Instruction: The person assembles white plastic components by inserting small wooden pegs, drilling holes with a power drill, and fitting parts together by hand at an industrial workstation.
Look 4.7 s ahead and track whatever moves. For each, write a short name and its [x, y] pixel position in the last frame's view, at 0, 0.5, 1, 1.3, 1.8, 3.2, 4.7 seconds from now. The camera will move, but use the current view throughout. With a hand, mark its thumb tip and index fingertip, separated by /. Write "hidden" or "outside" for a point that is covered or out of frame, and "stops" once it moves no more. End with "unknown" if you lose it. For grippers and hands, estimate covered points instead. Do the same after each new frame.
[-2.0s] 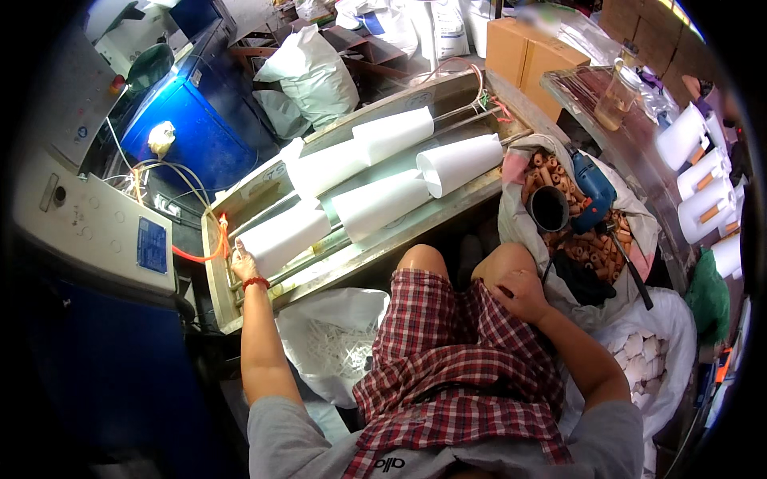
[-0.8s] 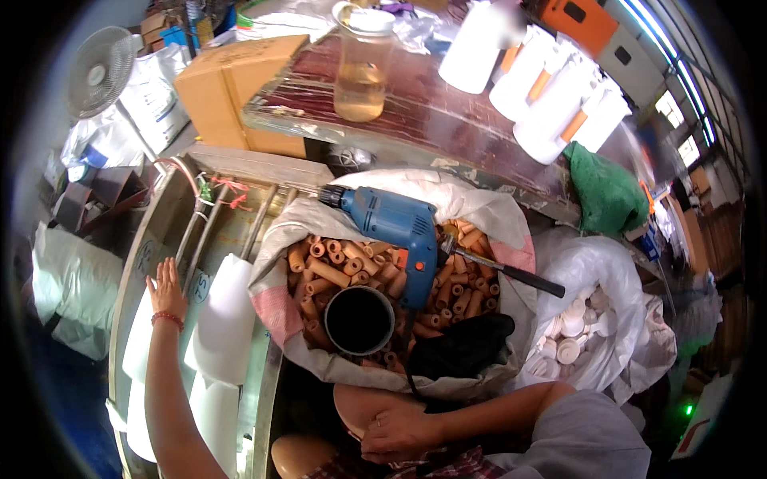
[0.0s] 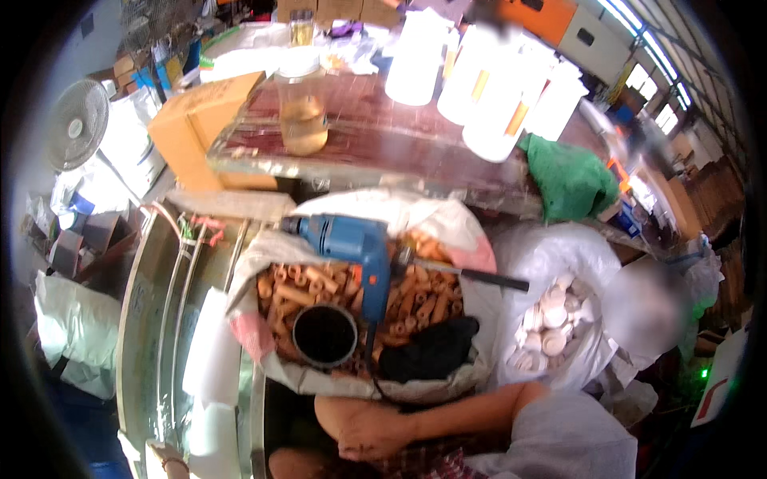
white plastic jug: [164, 459] outside outside outside outside outside outside
black work glove: [429, 350] [429, 350] [407, 344] [416, 316] outside hidden [442, 341]
right hand: [349, 452]/[349, 448] [369, 425]/[360, 417] [434, 326]/[433, 317] [425, 287]/[409, 285] outside [333, 420]/[326, 415] outside

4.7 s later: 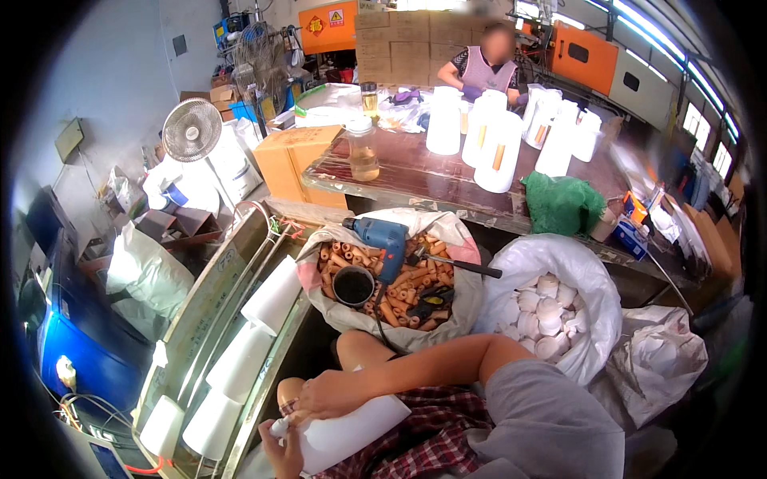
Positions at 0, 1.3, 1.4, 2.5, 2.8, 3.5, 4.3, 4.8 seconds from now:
white plastic jug: [348, 433] [359, 430] [359, 430] [362, 429] [342, 428] [334, 418] stops
blue power drill: [382, 236] [382, 236] [382, 236] [382, 236] [382, 236] [377, 236] [392, 229] [391, 290]
left hand: [289, 431]/[276, 423] [314, 442]/[279, 428] [316, 442]/[279, 427] [325, 442]/[287, 428] [291, 424]/[279, 415] [320, 319]/[318, 308] [362, 298]/[357, 295] [281, 338]/[282, 335]
right hand: [309, 416]/[297, 408] [307, 430]/[298, 418] [307, 429]/[294, 419] [301, 437]/[306, 426] [296, 397]/[299, 397] [391, 259]/[387, 267] [404, 237]/[399, 243] [422, 302]/[412, 309]

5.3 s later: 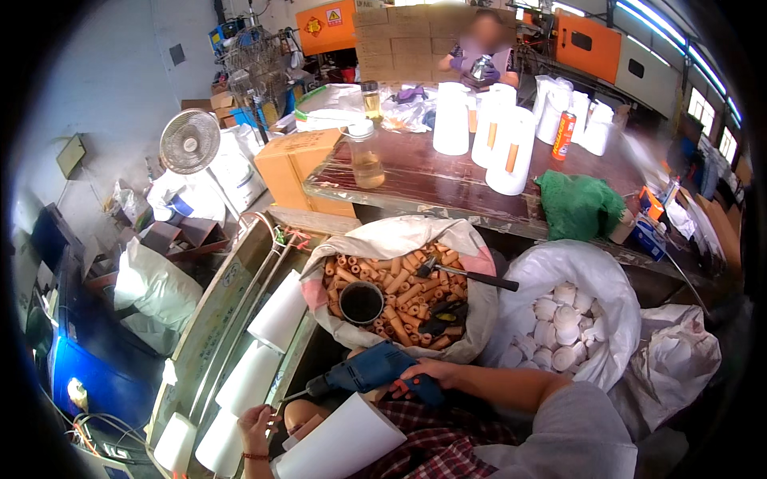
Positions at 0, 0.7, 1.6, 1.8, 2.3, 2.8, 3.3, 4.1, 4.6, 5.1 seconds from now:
white plastic jug: [339, 443] [339, 443] [339, 443] [339, 443] [339, 443] [349, 441] [329, 466] [315, 478] [328, 470] [330, 464]
wooden peg handle: [307, 426] [307, 426] [307, 426] [307, 426] [307, 426] [310, 434] [284, 453] [273, 451] [292, 436] [293, 432]
left hand: [266, 409]/[268, 409] [265, 407]/[267, 407] [266, 408]/[269, 409] [270, 407]/[274, 410] [278, 415]/[282, 415] [315, 443]/[310, 437] [287, 455]/[290, 455] [277, 453]/[281, 454] [296, 442]/[294, 439] [301, 442]/[296, 437]
right hand: [402, 376]/[391, 380] [401, 375]/[389, 382] [403, 375]/[390, 382] [404, 374]/[391, 379] [408, 373]/[394, 379] [410, 371]/[397, 376] [414, 374]/[397, 376] [429, 363]/[411, 368] stops

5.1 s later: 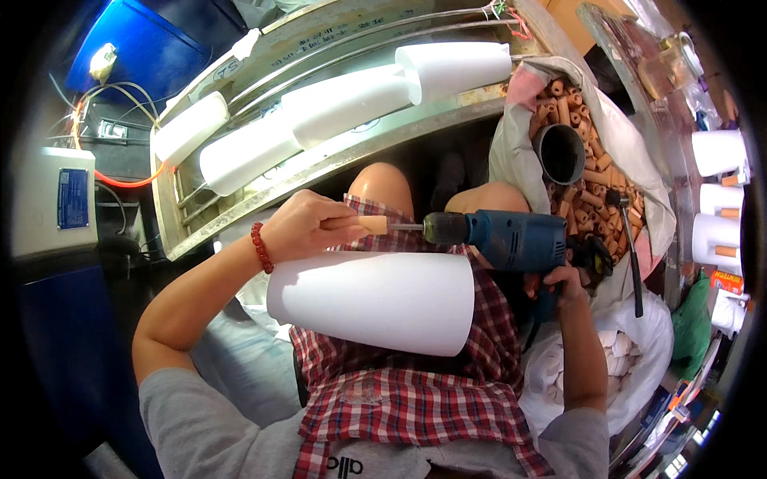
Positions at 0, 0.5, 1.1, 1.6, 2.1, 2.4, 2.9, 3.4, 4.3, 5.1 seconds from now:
white plastic jug: [372, 302] [376, 318] [401, 335] [449, 344] [412, 312] [495, 351] [729, 264] [721, 245] [468, 239] [500, 189]
blue power drill: [513, 241] [506, 247] [647, 183] [616, 155] stops
wooden peg handle: [367, 224] [361, 247] hidden hidden hidden hidden hidden hidden [448, 284] [491, 251]
left hand: [357, 236]/[355, 222] [358, 263]/[349, 242] [381, 296]/[349, 287] [424, 324]/[399, 295] [289, 228]/[321, 179] [191, 183]/[217, 154] [383, 158]/[401, 163] [358, 169]/[371, 174] [327, 187]/[364, 172] [374, 140]/[416, 138]
right hand: [552, 282]/[531, 260] [545, 290]/[527, 255] [637, 225]/[628, 207] [611, 180]/[606, 173] [333, 282]/[332, 254] [445, 257]/[470, 221] [742, 282]/[735, 286] [730, 261]/[724, 269] [528, 339]/[534, 311] [597, 360]/[621, 356]

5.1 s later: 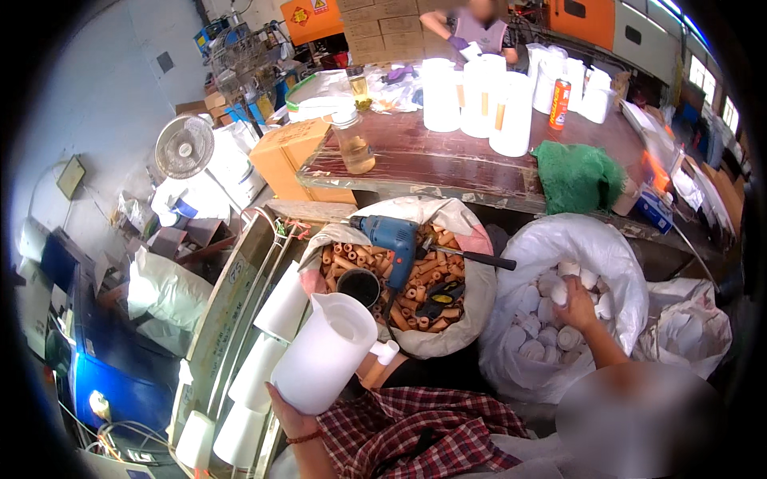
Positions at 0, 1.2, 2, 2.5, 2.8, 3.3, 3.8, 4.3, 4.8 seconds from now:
white plastic jug: [325, 353] [323, 365] [336, 362] [326, 360] [327, 367] [337, 366] [315, 334] [469, 163] [522, 123]
wooden peg handle: [373, 375] [370, 387] [384, 391] [381, 388] [380, 394] [387, 399] [372, 365] [502, 179] [533, 124]
round white plastic lid: [561, 292] [360, 325] [384, 316] [356, 327] [361, 329] [383, 328] [355, 274] hidden hidden
left hand: [267, 383]/[285, 366] [264, 392]/[279, 381] [267, 389]/[285, 375] [262, 389]/[282, 374] [262, 391]/[282, 376] [266, 386]/[287, 375] [253, 364]/[272, 345] [232, 383]/[251, 377] outside
right hand: [557, 306]/[566, 277] [367, 361]/[349, 300] [365, 289]/[359, 273] [376, 328]/[333, 314] [386, 327]/[334, 305] [405, 346]/[361, 301] [399, 330]/[391, 312] [506, 136]/[509, 153] [527, 128]/[533, 129]

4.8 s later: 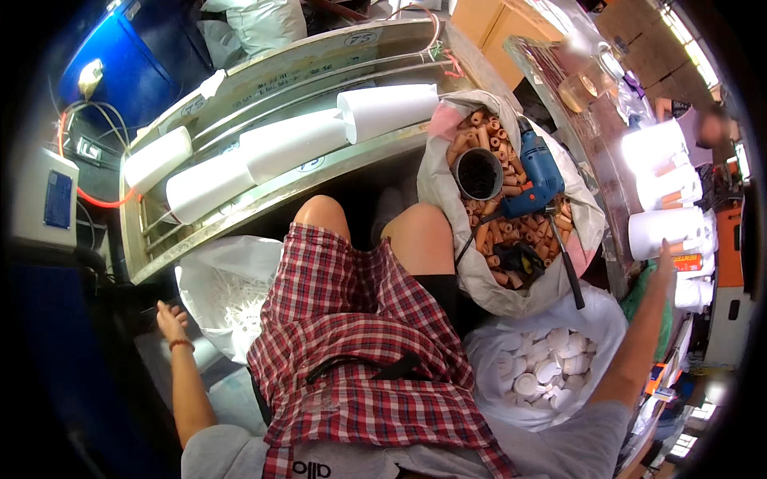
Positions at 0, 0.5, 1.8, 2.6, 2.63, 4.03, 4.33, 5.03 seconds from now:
white plastic jug: hidden [206, 349] hidden hidden hidden [222, 284] [213, 126] [300, 88]
black work glove: [520, 260] [530, 259] [365, 221] [514, 265] [514, 265] [514, 265] [514, 265] hidden
left hand: [158, 301]/[168, 303] [193, 355]/[190, 362] [254, 264]/[248, 247] [255, 272]/[261, 263] [255, 271]/[262, 263] [171, 296]/[190, 280] [147, 159]/[161, 152] [230, 90]/[238, 102]
right hand: [663, 238]/[660, 242] [546, 263]/[546, 244] [368, 215]/[367, 209] [368, 285]/[369, 257] [343, 304]/[339, 277] [263, 315]/[236, 296] [304, 255]/[298, 232] [303, 245]/[298, 232]

